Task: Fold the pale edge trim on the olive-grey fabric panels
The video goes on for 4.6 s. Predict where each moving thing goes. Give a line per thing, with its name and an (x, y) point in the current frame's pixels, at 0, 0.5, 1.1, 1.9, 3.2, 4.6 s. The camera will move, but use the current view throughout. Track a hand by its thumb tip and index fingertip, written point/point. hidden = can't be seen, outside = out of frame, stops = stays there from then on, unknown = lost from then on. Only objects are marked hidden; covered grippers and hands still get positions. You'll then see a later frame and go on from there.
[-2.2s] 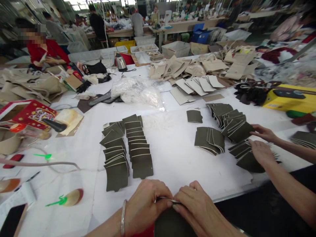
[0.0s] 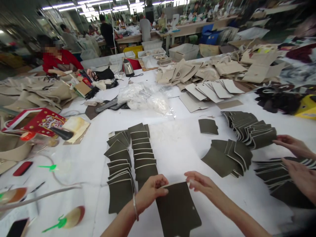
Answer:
olive-grey fabric panel: (178, 209) outside outside outside outside (210, 228)
left hand: (170, 193)/(166, 191) (175, 216)/(175, 218) (183, 236)/outside (190, 230)/(181, 233) outside (161, 199)/(162, 207)
right hand: (189, 179)/(188, 181) (186, 215)/(183, 210) outside outside outside (220, 216)/(232, 235)

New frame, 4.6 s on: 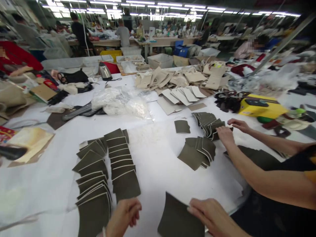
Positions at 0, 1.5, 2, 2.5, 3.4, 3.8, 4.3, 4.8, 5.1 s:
olive-grey fabric panel: (180, 220) hidden hidden (202, 154) (196, 160) stops
olive-grey fabric panel: (126, 186) hidden hidden hidden (163, 220) (166, 235) (153, 235) outside outside

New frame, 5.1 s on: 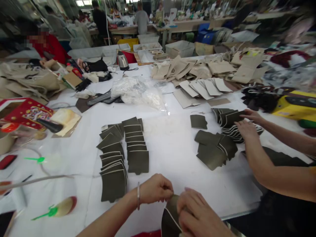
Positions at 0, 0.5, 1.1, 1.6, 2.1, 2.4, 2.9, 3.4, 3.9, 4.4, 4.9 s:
olive-grey fabric panel: (172, 221) (180, 227) (181, 233) outside outside (183, 232) (183, 234) (184, 230) (175, 212) (208, 177) (212, 155)
left hand: (170, 196)/(171, 201) (169, 206)/(172, 210) (173, 206)/(172, 213) (176, 213)/(172, 222) (176, 211)/(178, 218) (172, 210)/(177, 213) (180, 213)/(183, 217) (170, 213)/(171, 214) (180, 204)/(171, 209) (196, 160)/(194, 168) (208, 135)/(203, 134)
right hand: (178, 221)/(183, 227) (179, 202)/(180, 210) (180, 204)/(181, 212) (181, 210)/(183, 219) (180, 209)/(183, 216) (186, 207)/(190, 212) (182, 210)/(187, 216) (180, 210)/(182, 217) (179, 208)/(184, 216) (215, 178)/(206, 172) (214, 164)/(221, 152)

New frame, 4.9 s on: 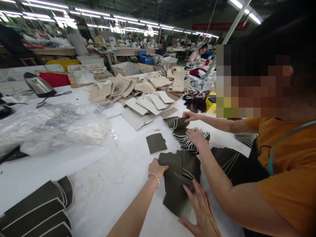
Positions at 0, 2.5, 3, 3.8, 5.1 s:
olive-grey fabric panel: (179, 196) hidden hidden (173, 166) (170, 175)
pile of olive-grey fabric panels: (180, 171) (180, 178) (178, 173) (165, 153) (159, 163)
left hand: (167, 162)/(163, 162) (176, 193)/(168, 174) (171, 193)/(166, 179) (171, 182)/(170, 163) outside

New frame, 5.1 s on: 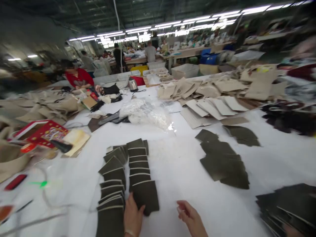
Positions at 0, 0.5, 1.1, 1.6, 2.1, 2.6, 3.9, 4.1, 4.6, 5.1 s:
olive-grey fabric panel: (146, 196) (157, 209) outside outside outside outside outside outside outside outside
right hand: (181, 207)/(178, 205) (163, 210)/(163, 204) outside outside outside outside outside outside outside outside

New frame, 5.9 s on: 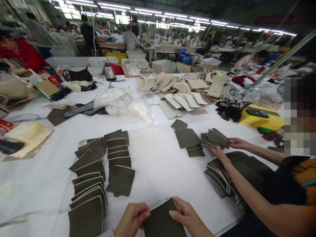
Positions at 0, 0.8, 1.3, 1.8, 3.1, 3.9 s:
olive-grey fabric panel: (164, 221) (185, 169) stops
olive-grey fabric panel: (121, 181) (129, 186) (146, 233) outside outside outside
left hand: (155, 213)/(153, 222) (124, 175)/(124, 176) (139, 206)/(140, 210) (143, 228)/(144, 230) outside outside
right hand: (170, 210)/(165, 207) (160, 179)/(158, 174) (148, 213)/(152, 215) (150, 234)/(144, 235) (155, 229)/outside outside

